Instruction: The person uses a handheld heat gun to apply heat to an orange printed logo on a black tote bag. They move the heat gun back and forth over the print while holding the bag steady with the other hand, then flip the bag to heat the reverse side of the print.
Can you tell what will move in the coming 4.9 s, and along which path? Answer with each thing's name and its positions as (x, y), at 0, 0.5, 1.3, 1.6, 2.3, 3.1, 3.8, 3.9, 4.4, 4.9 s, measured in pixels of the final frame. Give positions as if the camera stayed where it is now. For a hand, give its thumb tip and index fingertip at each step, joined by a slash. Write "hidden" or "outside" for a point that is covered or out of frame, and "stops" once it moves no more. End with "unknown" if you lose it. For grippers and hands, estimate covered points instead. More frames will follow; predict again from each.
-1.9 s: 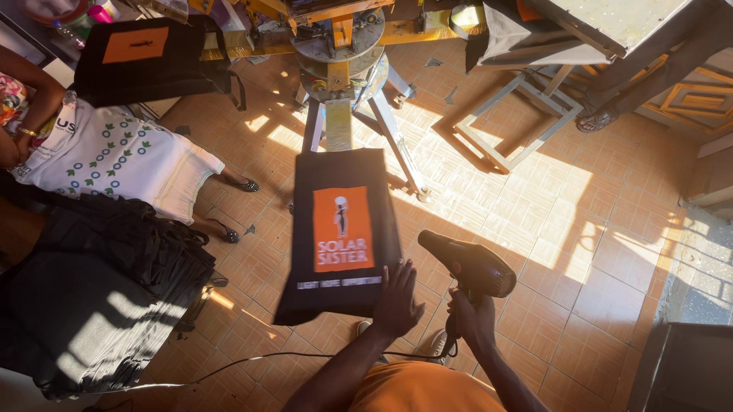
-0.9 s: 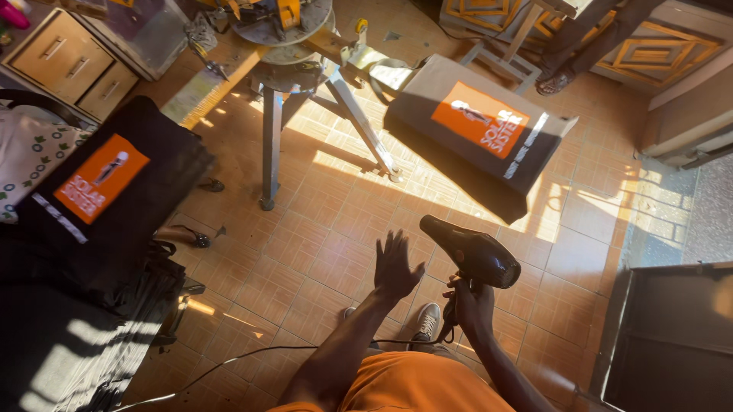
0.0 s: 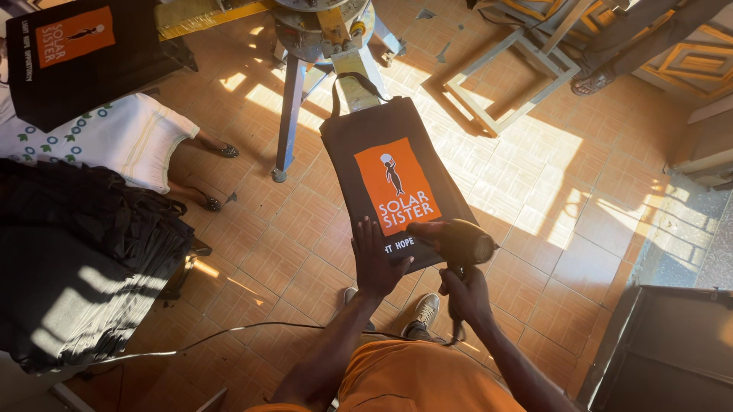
black hair dryer (heat gun): (460, 243) (464, 222) (459, 215) (463, 221) (473, 211) (469, 208) (461, 210) (459, 212) (461, 216) (460, 219)
left hand: (412, 261)/(375, 223) (413, 267)/(373, 224) (435, 297)/(426, 252) (430, 290)/(411, 247) (401, 228)/(372, 203) (389, 237)/(357, 219) (402, 254)/(369, 231) (409, 254)/(378, 228) (427, 254)/(403, 222) (401, 245)/(371, 221)
right hand: (442, 270)/(442, 282) (439, 249)/(445, 254) (440, 245)/(443, 247) (441, 250)/(445, 253) (450, 237)/(452, 235) (447, 238)/(449, 240) (444, 240)/(448, 234) (444, 244)/(447, 240) stops

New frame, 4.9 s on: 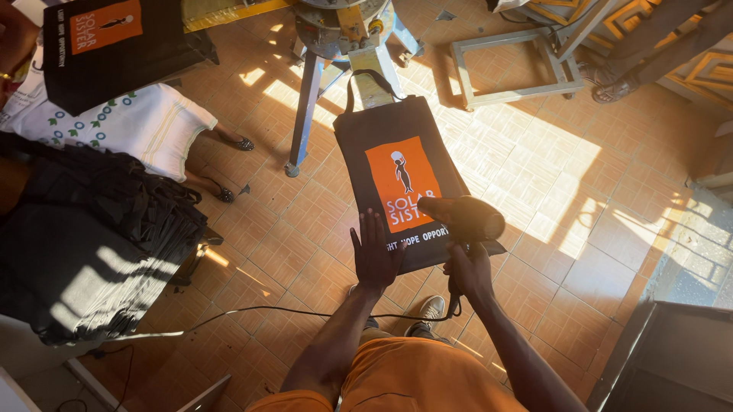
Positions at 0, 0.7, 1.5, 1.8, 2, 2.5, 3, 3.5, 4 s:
black hair dryer (heat gun): (467, 219) (496, 244) (486, 238) (482, 241) (476, 241) (460, 248) (451, 250) (445, 249) (451, 249)
black tote bag with orange logo: (404, 184) (408, 189) (432, 211) (424, 212) (408, 207) (371, 200) (353, 203) (341, 206) (279, 201)
rotary screen-printing carousel with yellow arms: (342, 13) (342, 13) (342, 13) (342, 13) (342, 13) (342, 13) (342, 13) (342, 13) outside
left hand: (407, 242)/(378, 216) (436, 282)/(425, 242) (447, 296)/(436, 255) (441, 297)/(431, 257) (434, 298)/(428, 257) (419, 295)/(415, 258) (408, 298)/(405, 258) (399, 293)/(393, 260) (314, 258)/(293, 252)
right hand: (448, 245)/(451, 244) (468, 265)/(463, 272) (470, 265)/(471, 265) (464, 266)/(466, 265) (457, 265)/(458, 265) (438, 269)/(441, 267) (431, 273)/(429, 266) (425, 275)/(424, 265) (432, 274)/(434, 267)

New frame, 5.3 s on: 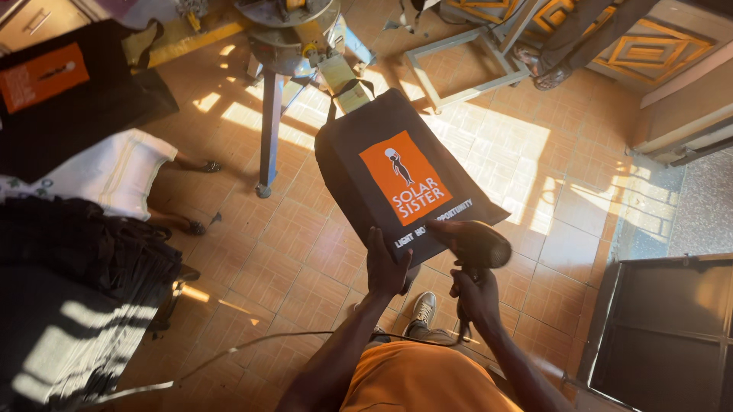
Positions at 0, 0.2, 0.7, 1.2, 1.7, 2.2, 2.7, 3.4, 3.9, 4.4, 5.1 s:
black hair dryer (heat gun): (475, 244) (444, 247) (439, 226) (418, 167) (442, 199) (482, 236) (448, 246) (465, 230) (432, 214) (404, 172) (415, 162)
black tote bag with orange logo: (404, 177) (386, 186) (381, 186) (381, 189) (381, 186) (384, 187) (383, 190) (381, 189) stops
left hand: (409, 248)/(378, 229) (382, 253)/(353, 244) (386, 270)/(362, 242) (415, 295)/(421, 264) (433, 313)/(419, 267) (414, 295)/(401, 259) (402, 272)/(352, 238) (374, 245)/(342, 237) (380, 236)/(366, 211) (371, 219)/(358, 195) (368, 217)/(350, 196)
right hand: (455, 270)/(455, 266) (431, 278)/(434, 276) (430, 252)/(434, 251) (409, 199)/(416, 188) (430, 222)/(439, 222) (458, 262)/(456, 260) (430, 276)/(428, 274) (450, 258)/(450, 259) (425, 242)/(426, 239) (412, 212)/(407, 205) (409, 193)/(416, 183)

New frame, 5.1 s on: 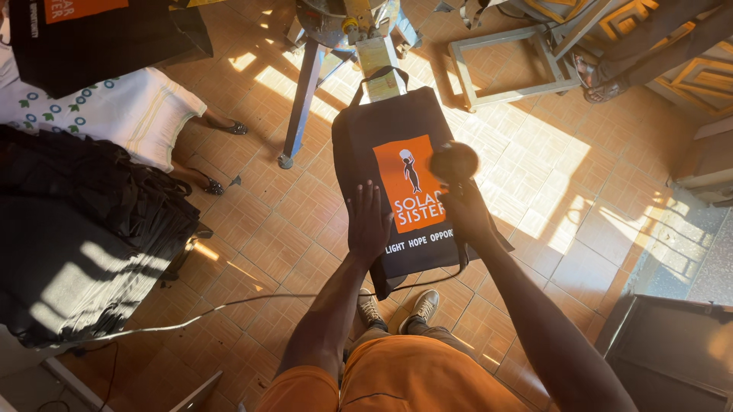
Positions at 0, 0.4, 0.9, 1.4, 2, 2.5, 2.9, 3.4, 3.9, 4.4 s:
black hair dryer (heat gun): (454, 165) (489, 231) (495, 257) (451, 218) (464, 240) (485, 262) (476, 246) (416, 180) (454, 227) (452, 240)
black tote bag with orange logo: (410, 183) (412, 183) (414, 185) (415, 186) (412, 189) (403, 192) (397, 195) (388, 197) (376, 200) (373, 200)
left hand: (393, 213)/(377, 188) (378, 226)/(361, 210) (369, 244)/(369, 247) (371, 259)/(371, 258) (364, 262)/(364, 261) (351, 261)/(341, 255) (431, 307)/(424, 266) (424, 309)/(417, 270) (416, 318)/(404, 272) (407, 312)/(396, 269)
right hand: (442, 197)/(450, 187) (475, 260)/(477, 254) (472, 284)/(470, 291) (439, 249)/(441, 248) (449, 272)/(451, 272) (469, 293)/(469, 293) (454, 278)/(458, 280) (414, 224)/(422, 217) (451, 259)/(456, 259) (448, 274)/(451, 277)

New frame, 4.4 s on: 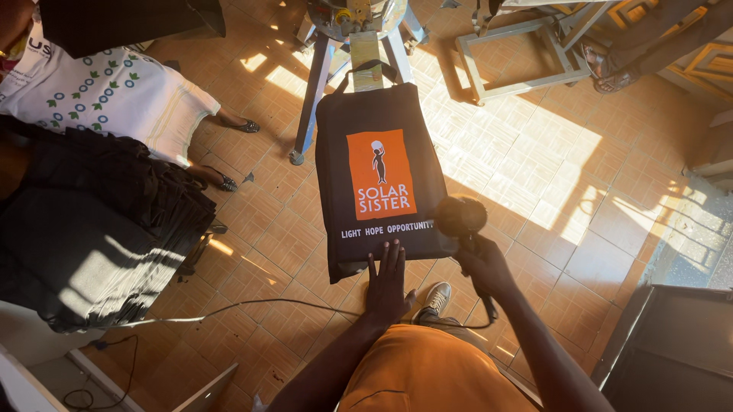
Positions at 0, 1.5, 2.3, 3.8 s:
black hair dryer (heat gun): (459, 219) (515, 241) (485, 238) (464, 171)
black tote bag with orange logo: (381, 175) (129, 16) stops
black tote bag with orange logo: hidden (521, 127) (421, 171) (420, 168)
left hand: (416, 293)/(404, 251) (424, 259)/(416, 240) (422, 288)/(412, 245) (446, 236)/(427, 200)
right hand: (455, 252)/(458, 255) (487, 260)/(487, 259) (471, 263)/(471, 268) (455, 205)/(458, 195)

